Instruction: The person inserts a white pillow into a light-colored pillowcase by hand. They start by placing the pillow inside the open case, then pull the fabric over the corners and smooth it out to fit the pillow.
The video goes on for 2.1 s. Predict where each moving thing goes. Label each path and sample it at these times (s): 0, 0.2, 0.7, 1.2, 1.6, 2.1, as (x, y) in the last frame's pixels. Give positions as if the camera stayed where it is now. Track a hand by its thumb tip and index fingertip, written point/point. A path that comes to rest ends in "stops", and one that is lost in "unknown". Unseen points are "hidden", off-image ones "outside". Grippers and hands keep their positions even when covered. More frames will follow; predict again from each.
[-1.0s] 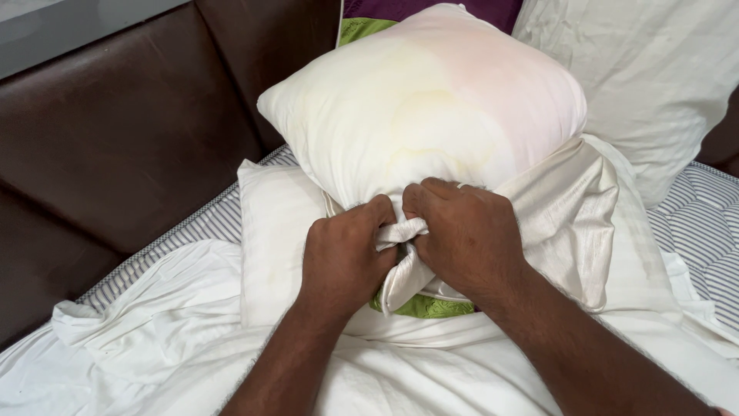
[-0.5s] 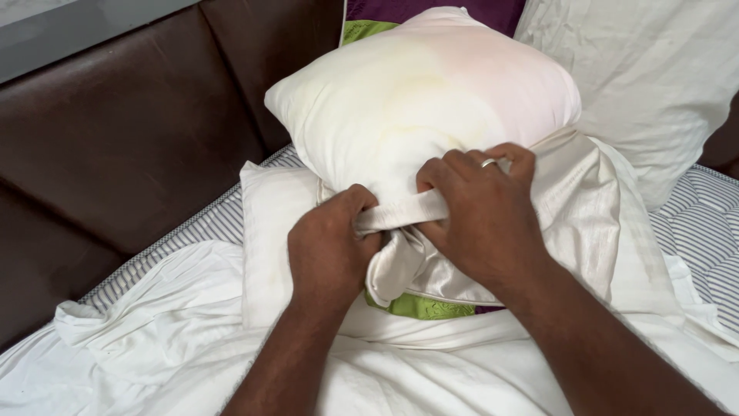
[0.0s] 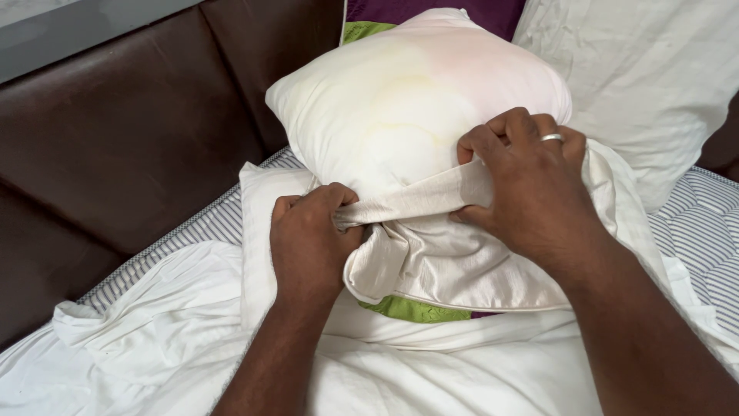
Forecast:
left hand: (358, 218)/(352, 205) (361, 216)/(353, 202) (364, 215)/(356, 205) (376, 224)/(357, 227) (364, 223)/(357, 222) (360, 225)/(355, 206)
right hand: (460, 221)/(469, 157) (463, 208)/(467, 147) (458, 188)/(482, 161) (459, 183)/(484, 177) (458, 185)/(486, 173) (481, 202)/(511, 169)

